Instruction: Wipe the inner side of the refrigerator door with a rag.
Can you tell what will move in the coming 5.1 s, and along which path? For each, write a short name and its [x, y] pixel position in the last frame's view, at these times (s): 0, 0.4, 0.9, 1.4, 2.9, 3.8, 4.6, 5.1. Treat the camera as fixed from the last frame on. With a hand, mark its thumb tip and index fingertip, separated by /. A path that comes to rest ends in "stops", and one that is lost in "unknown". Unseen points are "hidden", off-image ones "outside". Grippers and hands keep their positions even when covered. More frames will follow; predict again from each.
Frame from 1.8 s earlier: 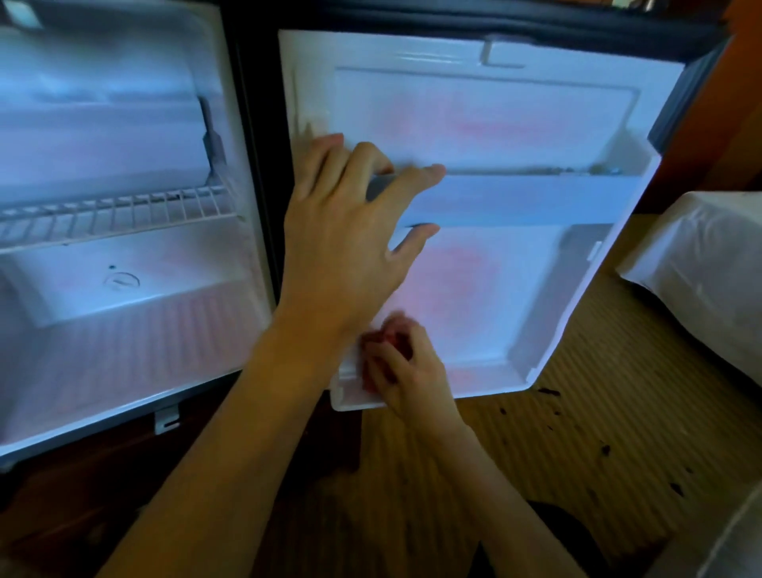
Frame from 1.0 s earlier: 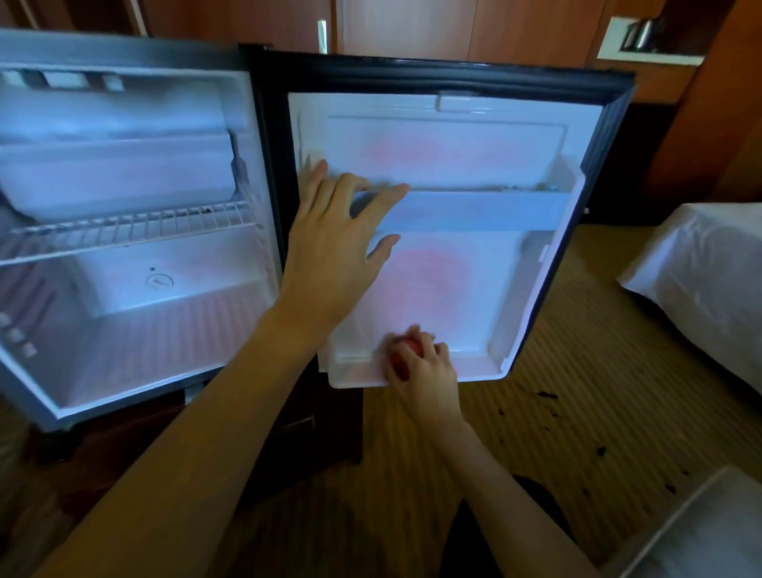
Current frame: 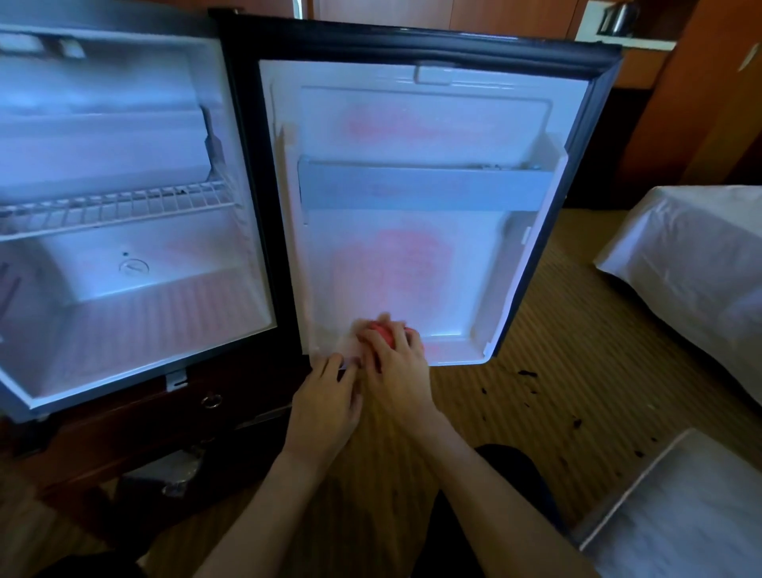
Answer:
red rag: [380, 336] [440, 340] [402, 344] [372, 341] [381, 345] [399, 352] [464, 317] [573, 205]
mini fridge door: [419, 200] [423, 199] [420, 200] [426, 200] [424, 200] [417, 206] [423, 216] [410, 215]
left hand: [359, 386]/[355, 364] [355, 386]/[352, 364] [356, 377]/[353, 365] [359, 383]/[355, 363] [356, 382]/[354, 366] [358, 383]/[355, 365] [428, 292]/[428, 269] [494, 211]/[505, 163]
right hand: [370, 350]/[368, 333] [431, 347]/[434, 333] [391, 349]/[389, 340] [357, 348]/[356, 342] [367, 352]/[365, 347] [382, 353]/[381, 348] [460, 312]/[445, 304] [568, 198]/[587, 176]

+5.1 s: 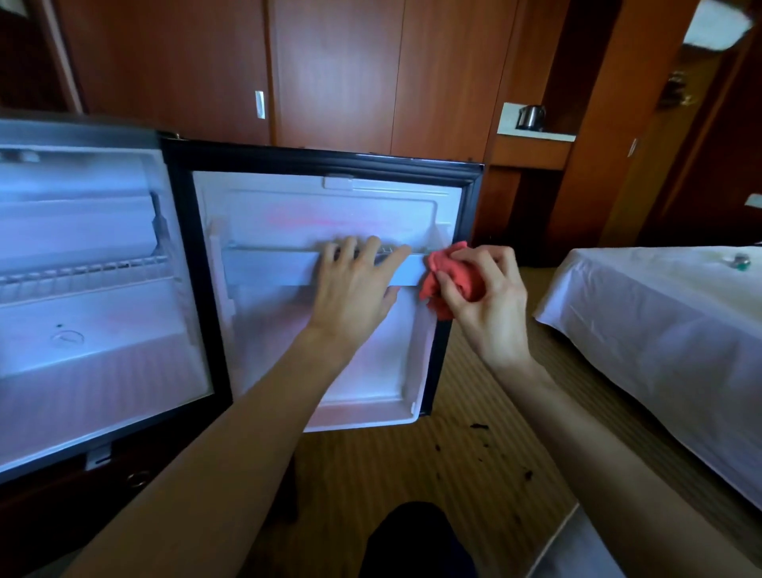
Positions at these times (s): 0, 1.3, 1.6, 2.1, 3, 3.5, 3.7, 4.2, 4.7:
red rag: [451, 280] [442, 286] [420, 384] [435, 320] [426, 379] [423, 387] [439, 320] [420, 390] [406, 326]
left hand: [394, 285]/[400, 247] [393, 273]/[400, 234] [393, 271]/[400, 234] [391, 270]/[400, 233] [390, 271]/[401, 234] [388, 271]/[401, 234] [389, 273]/[400, 236] [383, 270]/[401, 231] [293, 293]/[306, 227]
right hand: [447, 274]/[458, 258] [430, 281]/[436, 281] [411, 383]/[411, 376] [425, 312]/[432, 315] [416, 379]/[415, 370] [413, 387]/[410, 378] [426, 322]/[427, 318] [412, 390]/[411, 383] [391, 332]/[392, 321]

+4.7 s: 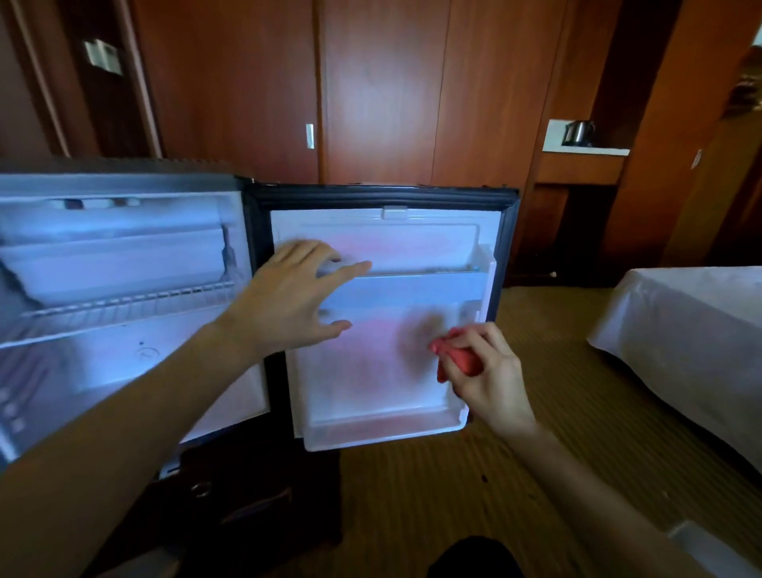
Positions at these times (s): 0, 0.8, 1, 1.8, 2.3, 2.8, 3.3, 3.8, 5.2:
red rag: [458, 356] [339, 294] [319, 319] [321, 401] [317, 390] [319, 343] [319, 357] [320, 398] [316, 343]
mini fridge door: [387, 312] [351, 295] [350, 293] [349, 293] [349, 294] [349, 294] [348, 295] stops
left hand: [349, 322]/[363, 260] [300, 294]/[320, 262] [299, 294]/[321, 263] [318, 302]/[327, 256] [319, 301]/[324, 260] [322, 300]/[321, 262] [321, 299]/[320, 264] stops
right hand: [443, 361]/[445, 351] [329, 287]/[332, 279] [305, 311]/[311, 305] [307, 400]/[318, 393] [302, 385]/[310, 379] [307, 334]/[315, 332] [306, 351]/[313, 352] [303, 395]/[313, 390] [301, 329]/[309, 329]

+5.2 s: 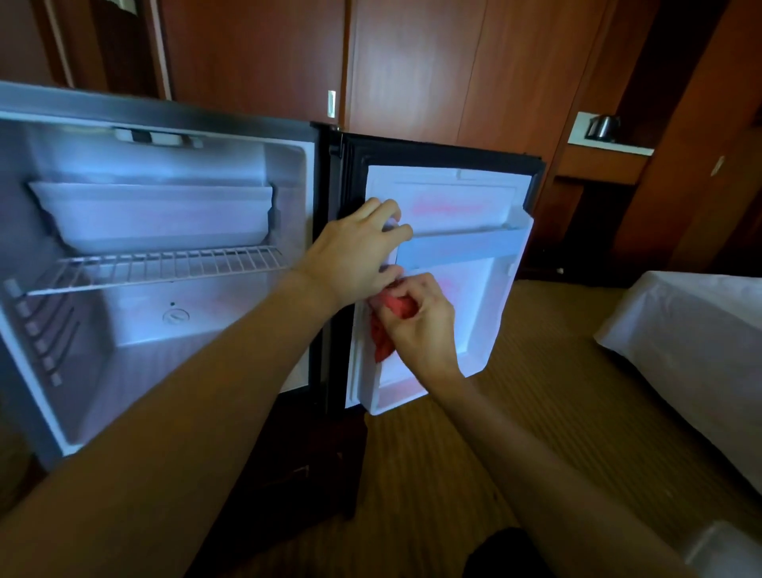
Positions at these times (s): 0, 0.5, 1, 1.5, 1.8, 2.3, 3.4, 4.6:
red rag: [392, 316] [406, 361] [456, 256] [441, 238] [453, 251] [501, 269] [493, 261] [495, 261]
mini fridge door: [436, 272] [446, 281] [466, 294] [473, 307] [471, 310] [468, 306] [466, 288] [479, 281]
left hand: [399, 268]/[402, 235] [401, 264]/[400, 235] [398, 291]/[394, 253] [382, 288]/[384, 253] [383, 292]/[382, 257] [380, 295]/[377, 259] [382, 284]/[379, 249] [385, 279]/[380, 247]
right hand: [375, 299]/[385, 300] [385, 352]/[399, 354] [446, 262]/[448, 248] [431, 244]/[419, 235] [440, 247]/[452, 237] [488, 269]/[501, 263] [479, 266]/[482, 253] [477, 272]/[482, 252]

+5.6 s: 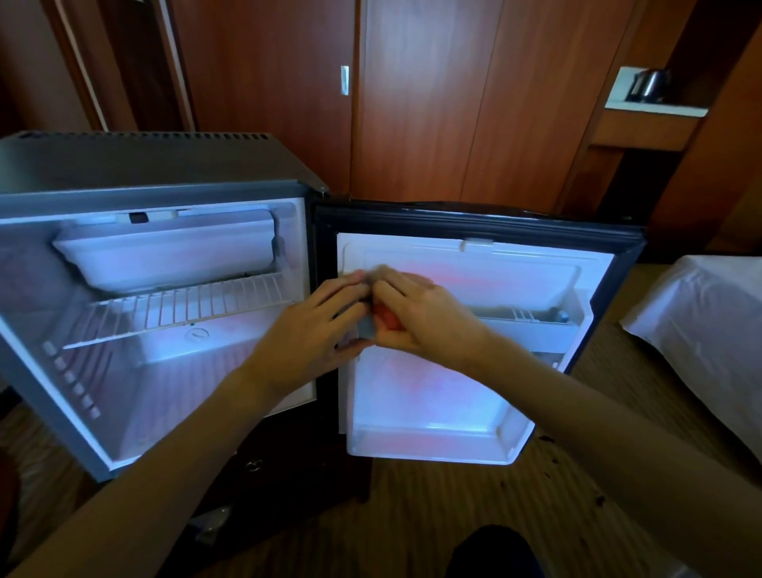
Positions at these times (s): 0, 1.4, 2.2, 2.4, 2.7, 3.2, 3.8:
red rag: [387, 315] [441, 323] [452, 320] [378, 314] [473, 319] [395, 317] [382, 318]
right hand: [369, 329]/[374, 299] [428, 333]/[430, 302] [444, 323]/[454, 306] [360, 328]/[369, 290] [458, 325]/[463, 305] [379, 331]/[383, 294] [364, 330]/[370, 293]

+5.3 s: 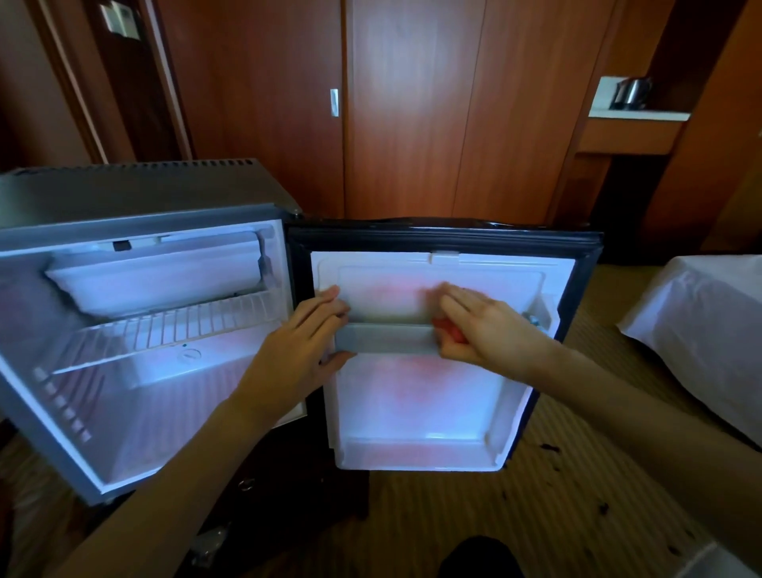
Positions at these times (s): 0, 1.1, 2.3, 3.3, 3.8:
red rag: [449, 329] [359, 329] [362, 326] [419, 325] [415, 327]
right hand: [438, 339]/[438, 316] [343, 338]/[348, 305] [348, 337]/[354, 303] [416, 330]/[419, 308] [408, 331]/[411, 309]

